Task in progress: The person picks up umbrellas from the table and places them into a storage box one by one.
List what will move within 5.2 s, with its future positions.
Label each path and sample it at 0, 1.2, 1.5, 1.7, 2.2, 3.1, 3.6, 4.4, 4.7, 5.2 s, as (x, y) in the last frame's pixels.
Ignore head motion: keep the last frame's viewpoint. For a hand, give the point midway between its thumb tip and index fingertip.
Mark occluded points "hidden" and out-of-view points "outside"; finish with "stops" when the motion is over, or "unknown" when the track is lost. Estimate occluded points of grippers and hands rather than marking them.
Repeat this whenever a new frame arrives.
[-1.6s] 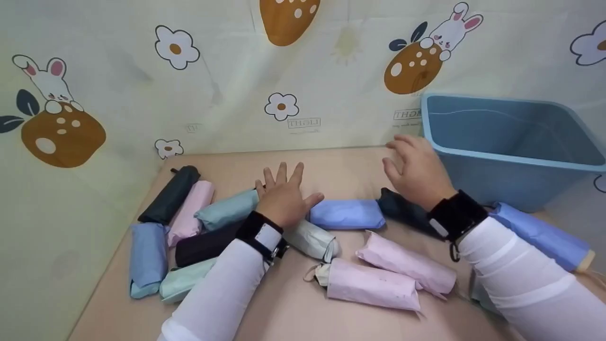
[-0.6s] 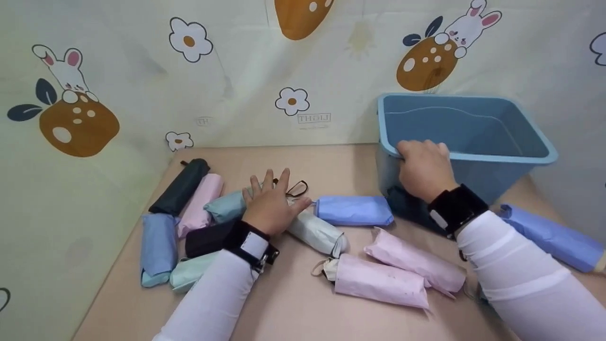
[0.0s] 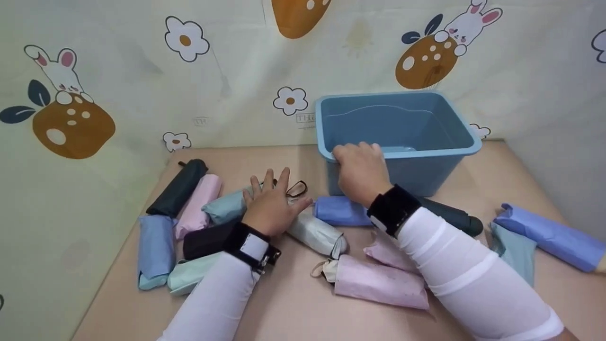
blue plastic storage box: (396, 142) (368, 141) (358, 142) stops
dark green folded umbrella: (443, 215) (443, 215) (443, 215) (428, 213) (427, 215) (385, 101) (385, 119) (382, 143) (382, 147) (378, 148)
right hand: (340, 167) (383, 159) (410, 199) (425, 221) (431, 219) (386, 113) (389, 127) (386, 140) stops

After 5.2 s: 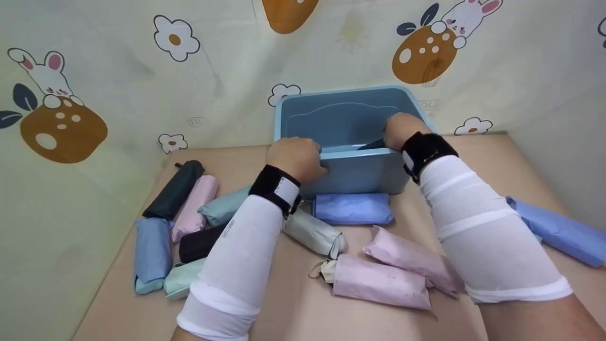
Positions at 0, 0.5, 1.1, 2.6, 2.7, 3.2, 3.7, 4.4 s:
dark green folded umbrella: (374, 145) (358, 142) stops
periwinkle blue folded umbrella: (562, 233) (562, 233) (562, 233) hidden (473, 193) (472, 192) (473, 158) (449, 84)
right hand: (383, 140) (385, 138) (397, 112) unknown

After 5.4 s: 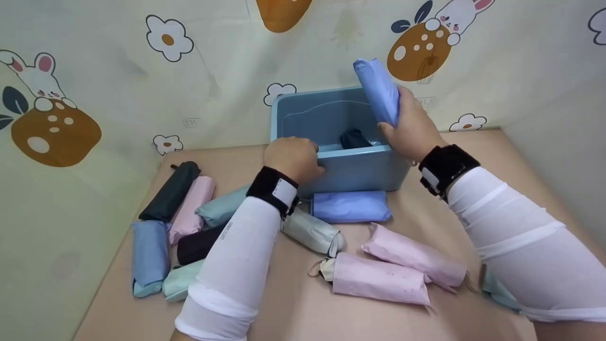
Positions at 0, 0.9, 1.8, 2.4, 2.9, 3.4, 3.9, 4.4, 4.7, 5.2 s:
periwinkle blue folded umbrella: (381, 96) (377, 103) (373, 124) (369, 135) (367, 136) (364, 137) (330, 146) stops
right hand: (383, 106) (384, 112) (381, 127) (378, 137) (376, 139) (374, 135) (371, 131) (372, 130) (372, 130) (373, 124)

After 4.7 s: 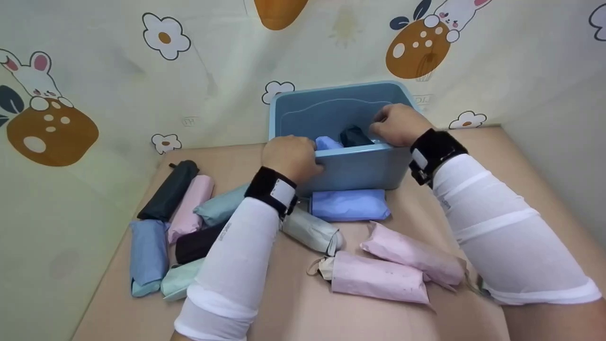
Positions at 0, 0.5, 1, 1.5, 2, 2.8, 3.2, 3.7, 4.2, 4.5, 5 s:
light teal folded umbrella: (507, 287) (507, 287) (507, 287) (507, 287) (507, 287) (507, 287) (507, 287) (514, 271) (493, 246) (483, 239) (476, 221)
right hand: (371, 128) (371, 122) (374, 116) (391, 124) (436, 156) (454, 237) (452, 238) (491, 238) (469, 218) (474, 233) (476, 229)

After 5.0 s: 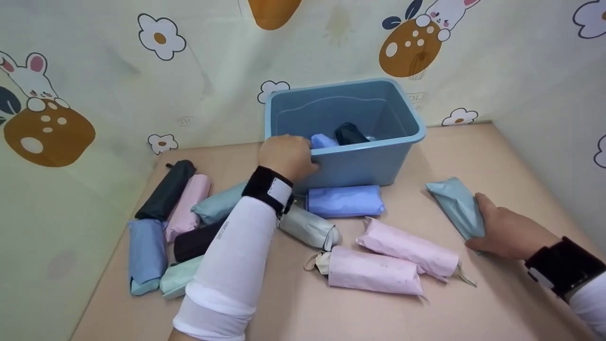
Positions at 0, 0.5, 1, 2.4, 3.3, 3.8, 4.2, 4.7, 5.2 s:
light teal folded umbrella: (464, 212) (459, 198) (454, 156) (364, 96) (359, 111) (358, 116) (357, 121) (356, 127) (353, 135)
right hand: (468, 223) (476, 209) (469, 171) (382, 109) (376, 121) (374, 124) (373, 127) (372, 130) (373, 143)

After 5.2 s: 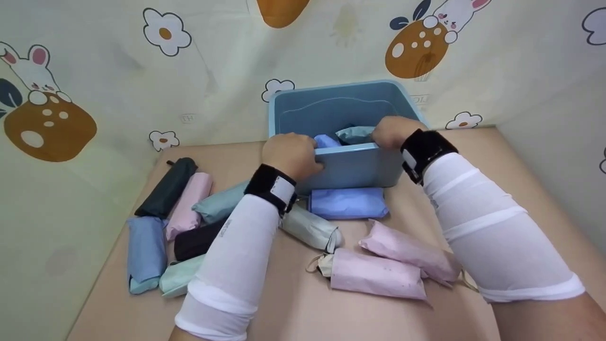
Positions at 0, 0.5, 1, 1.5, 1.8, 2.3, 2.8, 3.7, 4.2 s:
light teal folded umbrella: (360, 135) (359, 136) (355, 137) (345, 138) stops
right hand: (378, 144) (373, 145) (371, 144) (371, 142) (371, 143) (368, 130) (383, 158) (402, 249) (404, 254)

